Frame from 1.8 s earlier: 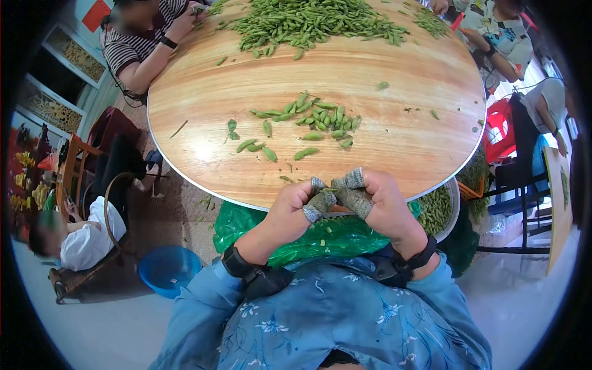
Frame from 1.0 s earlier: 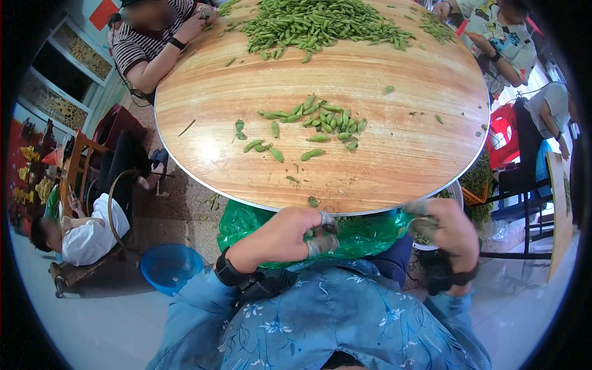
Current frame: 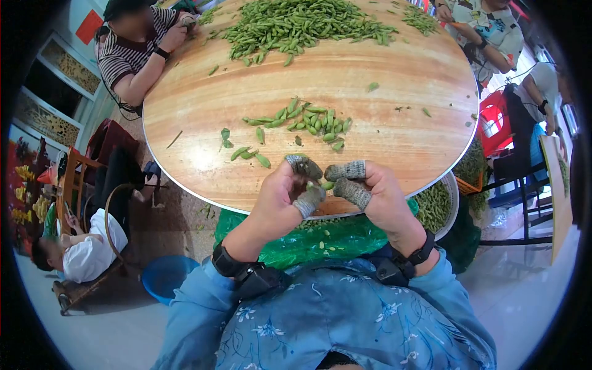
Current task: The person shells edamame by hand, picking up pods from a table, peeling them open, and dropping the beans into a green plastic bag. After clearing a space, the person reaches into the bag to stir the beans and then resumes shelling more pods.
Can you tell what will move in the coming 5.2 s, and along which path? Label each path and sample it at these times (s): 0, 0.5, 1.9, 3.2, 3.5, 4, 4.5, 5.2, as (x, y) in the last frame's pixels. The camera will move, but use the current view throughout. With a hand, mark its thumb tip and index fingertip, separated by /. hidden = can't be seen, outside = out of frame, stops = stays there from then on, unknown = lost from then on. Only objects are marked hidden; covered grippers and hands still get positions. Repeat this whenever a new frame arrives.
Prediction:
green edamame pod: (325, 185) (328, 182) (331, 196) (410, 207) hidden hidden hidden hidden
green edamame pod: (275, 123) (275, 123) (275, 123) (275, 123) (286, 134) (309, 158) (329, 184) (329, 187)
left hand: (321, 192)/(319, 176) (325, 198)/(322, 190) (320, 212)/(320, 204) (315, 231)/(322, 214) (272, 129)/(273, 120) (307, 166)/(301, 158) (323, 190)/(315, 184) (323, 193)/(317, 190)
right hand: (338, 188)/(329, 175) (347, 190)/(342, 176) (338, 198)/(333, 197) (417, 214)/(413, 202) (442, 203)/(443, 193) (347, 187)/(337, 176) (339, 193)/(333, 188) (337, 193)/(331, 189)

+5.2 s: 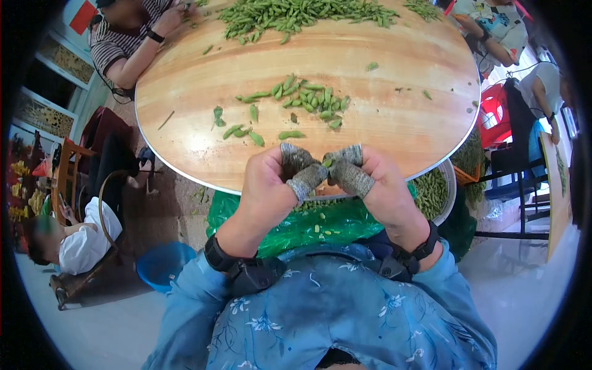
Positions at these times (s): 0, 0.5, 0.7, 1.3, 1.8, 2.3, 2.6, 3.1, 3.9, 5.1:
green edamame pod: (327, 163) (322, 167) (324, 167) (328, 182) (323, 181) (319, 175) (317, 172) (311, 173) (324, 182) hidden
left hand: (320, 171)/(313, 167) (317, 179)/(312, 161) (308, 176)/(315, 160) (320, 187)/(317, 181) (314, 183)/(313, 174) (311, 177)/(313, 163) (309, 179)/(309, 156) (303, 173)/(310, 152) (320, 179)/(319, 171) (312, 223)/(319, 216)
right hand: (335, 170)/(329, 166) (334, 164)/(332, 165) (332, 174)/(329, 170) (336, 180)/(331, 172) (331, 176)/(327, 175) (320, 182)/(320, 178) (330, 169)/(326, 169) (318, 183)/(315, 176) (331, 184)/(325, 172) (418, 160)/(425, 128)

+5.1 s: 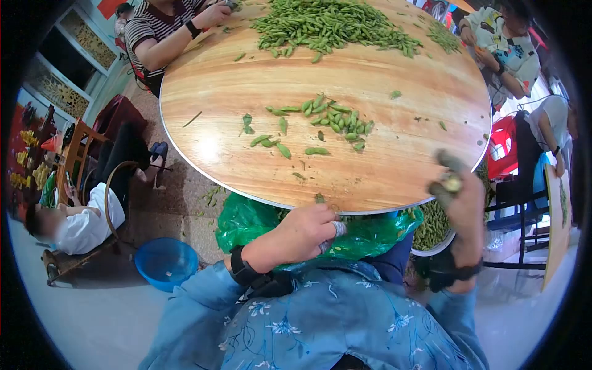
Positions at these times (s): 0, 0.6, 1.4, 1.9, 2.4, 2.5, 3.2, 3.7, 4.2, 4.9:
small bunch of edamame pods: (276, 145) (292, 163) hidden hidden hidden hidden hidden hidden hidden hidden
left hand: (330, 235)/(337, 229) (279, 199)/(280, 188) (278, 135)/(278, 126) (275, 131)/(276, 122) (278, 130)/(275, 122) (276, 130)/(277, 122) (275, 130)/(275, 121) (274, 129)/(274, 120) (275, 128)/(275, 122) (269, 124)/(270, 118)
right hand: (432, 185)/(441, 157) (313, 187)/(300, 173) (367, 241)/(369, 230) (321, 195)/(313, 186) (328, 200)/(327, 190) (329, 201)/(329, 192) (355, 217)/(351, 210) (411, 228)/(417, 222) (363, 196)/(363, 182) (424, 230)/(429, 224)

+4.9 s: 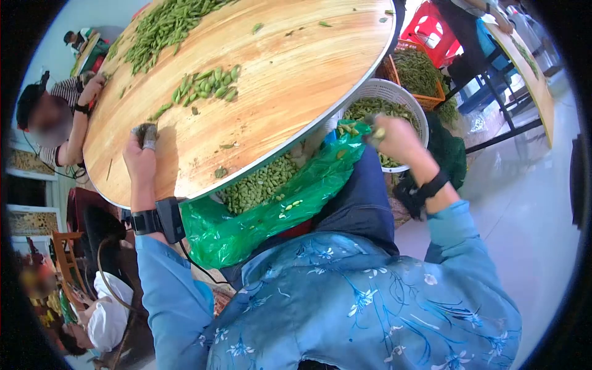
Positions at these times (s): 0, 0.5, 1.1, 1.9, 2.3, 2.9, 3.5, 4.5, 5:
left hand: (152, 133)/(151, 127) (144, 138)/(146, 134) (229, 201)/(218, 182) (229, 206)/(217, 195) (234, 207)/(221, 199) (216, 192)/(221, 190) (244, 198)/(238, 185) (260, 202)/(257, 187) (259, 204)/(257, 191)
right hand: (371, 140)/(374, 130) (387, 130)/(389, 129) (238, 193)/(227, 185) (236, 196)/(229, 193) (235, 197)/(229, 194) (235, 198)/(232, 191) (257, 204)/(249, 196) (272, 204)/(274, 196) (271, 199)/(270, 194)

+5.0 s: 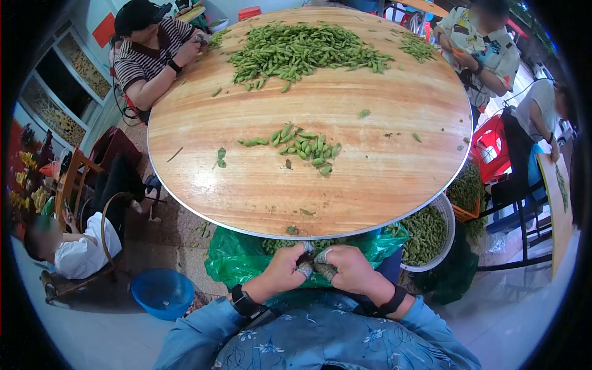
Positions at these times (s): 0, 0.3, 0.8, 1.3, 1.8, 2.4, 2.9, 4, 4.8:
left hand: (308, 265)/(312, 255) (297, 261)/(306, 254) (324, 268)/(329, 260) (306, 279)/(312, 263) (243, 281)/(248, 273) (309, 138)/(311, 128) (306, 133)/(306, 124) (280, 211)/(277, 198) (285, 226)/(281, 212)
right hand: (322, 267)/(322, 262) (358, 250)/(359, 245) (330, 272)/(326, 257) (419, 221)/(423, 204) (262, 228)/(261, 213) (458, 208)/(455, 200) (345, 202)/(346, 177) (306, 199)/(300, 187) (304, 218)/(294, 212)

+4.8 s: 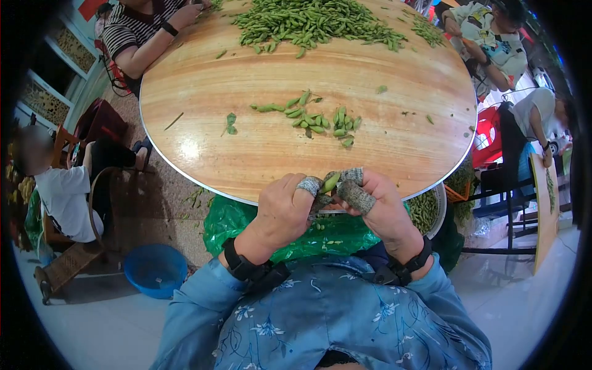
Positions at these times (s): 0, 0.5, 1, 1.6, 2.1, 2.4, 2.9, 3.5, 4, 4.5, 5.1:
green edamame pod: (330, 182) (326, 186) (328, 181) (324, 182) (324, 195) (325, 202) (330, 210) hidden hidden hidden hidden
green edamame pod: (264, 108) (264, 108) (264, 108) (264, 108) (264, 108) (264, 108) (264, 108) (264, 108) (282, 119) (309, 135) (333, 184)
left hand: (313, 200)/(313, 186) (316, 195)/(315, 189) (319, 181)/(322, 186) (311, 170)/(319, 191) (328, 199)/(323, 202) (323, 200)/(323, 209) (324, 206)/(326, 214) (326, 243)/(334, 226) (274, 106)/(275, 98) (304, 135)/(309, 129) (318, 193)/(319, 185)
right hand: (344, 194)/(333, 187) (342, 189)/(332, 184) (341, 184)/(333, 180) (340, 186)/(331, 184) (333, 201)/(329, 197) (337, 205)/(334, 205) (341, 211)/(340, 211) (430, 217)/(425, 197) (430, 204)/(429, 193) (333, 180)/(329, 157) (350, 189)/(347, 176)

